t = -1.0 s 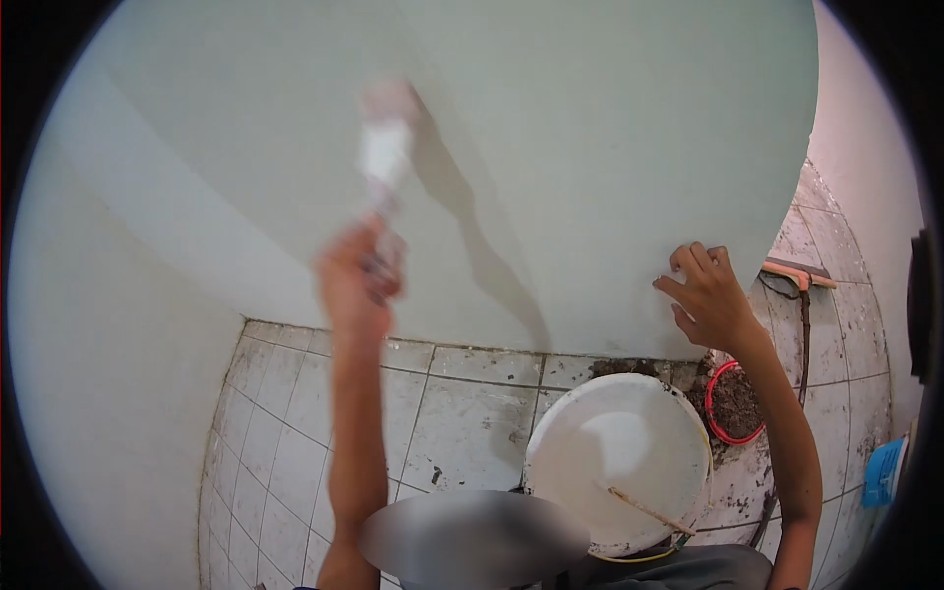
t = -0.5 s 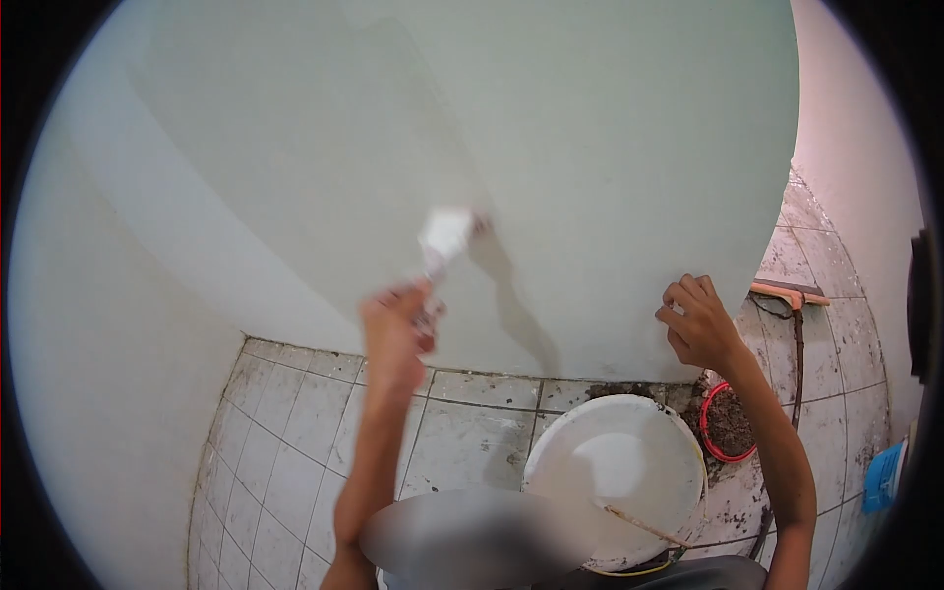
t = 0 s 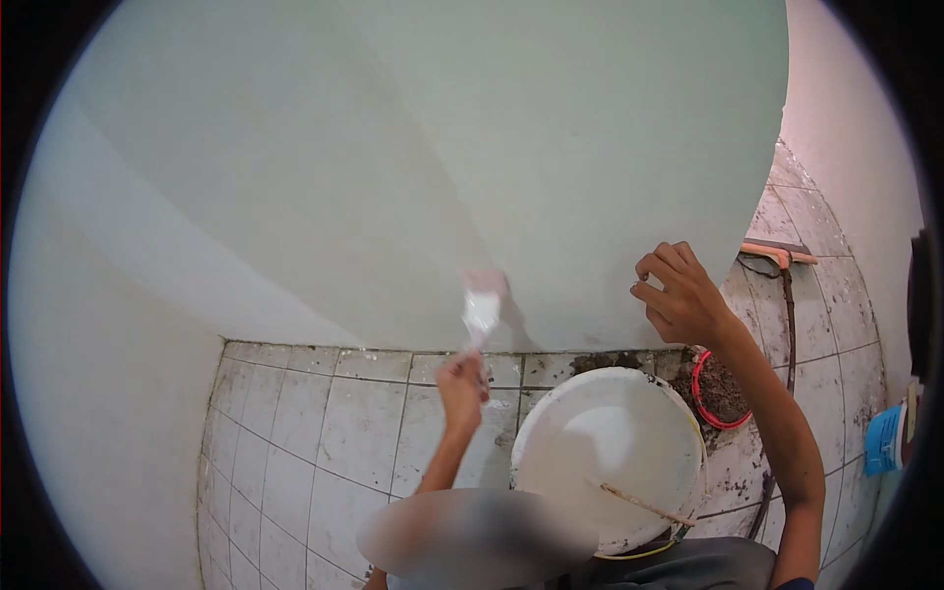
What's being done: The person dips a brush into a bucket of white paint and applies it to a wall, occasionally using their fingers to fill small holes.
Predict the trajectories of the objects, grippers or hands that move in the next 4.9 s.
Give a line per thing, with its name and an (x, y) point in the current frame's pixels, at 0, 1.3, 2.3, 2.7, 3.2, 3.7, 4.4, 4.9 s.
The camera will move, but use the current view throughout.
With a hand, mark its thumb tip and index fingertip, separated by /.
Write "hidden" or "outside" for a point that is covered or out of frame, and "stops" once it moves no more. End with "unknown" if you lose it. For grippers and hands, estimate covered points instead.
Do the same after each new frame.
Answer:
paint-covered flat paintbrush: (479, 322) (489, 333) (458, 315) (508, 363) (516, 374) (515, 382) (513, 360) (499, 344)
left hand: (474, 351)/(481, 360) (484, 351)/(490, 359) (452, 345)/(464, 349) (503, 384)/(511, 390) (511, 386)/(518, 392) (510, 397)/(517, 402) (509, 376)/(515, 379) (492, 360)/(500, 364)

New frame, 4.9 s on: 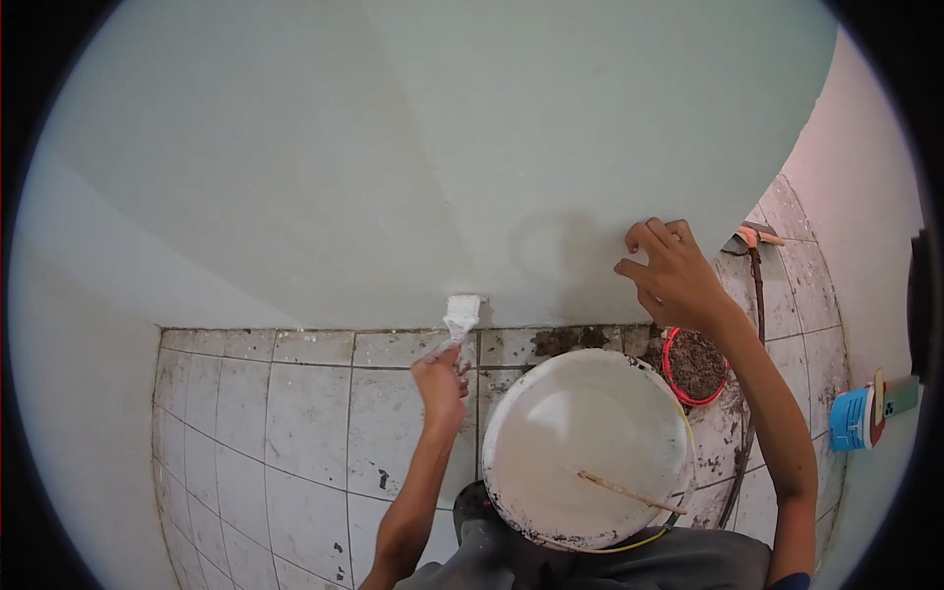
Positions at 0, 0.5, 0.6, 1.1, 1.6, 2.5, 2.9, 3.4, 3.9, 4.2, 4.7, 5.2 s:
paint-covered flat paintbrush: (459, 324) (318, 181) (391, 238) (343, 232) (407, 300) (421, 315) hidden (451, 359) (587, 423) (564, 448) (571, 447) (579, 415)
left hand: (452, 345)/(461, 348) (302, 255)/(333, 251) (384, 289)/(394, 298) (329, 273)/(344, 277) (396, 343)/(405, 347) (404, 349)/(413, 348) unknown
right hand: (650, 285)/(630, 272) (650, 285)/(632, 273) (649, 284)/(633, 273) (642, 287)/(632, 276) (627, 300)/(623, 295) (596, 309)/(587, 304) (569, 327)/(565, 327) (591, 345)/(583, 341) (622, 426)/(615, 392) (588, 455)/(587, 425) (571, 436)/(580, 421) (588, 421)/(592, 409)

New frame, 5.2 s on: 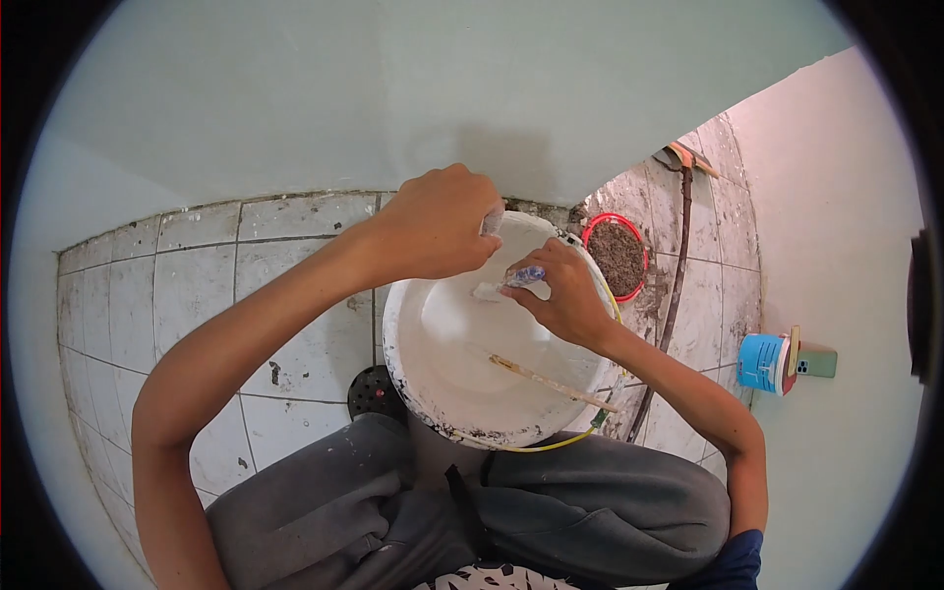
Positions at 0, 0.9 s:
paint-covered flat paintbrush: (500, 286) (511, 259)
right hand: (510, 294)/(515, 280) (519, 260)/(533, 247)

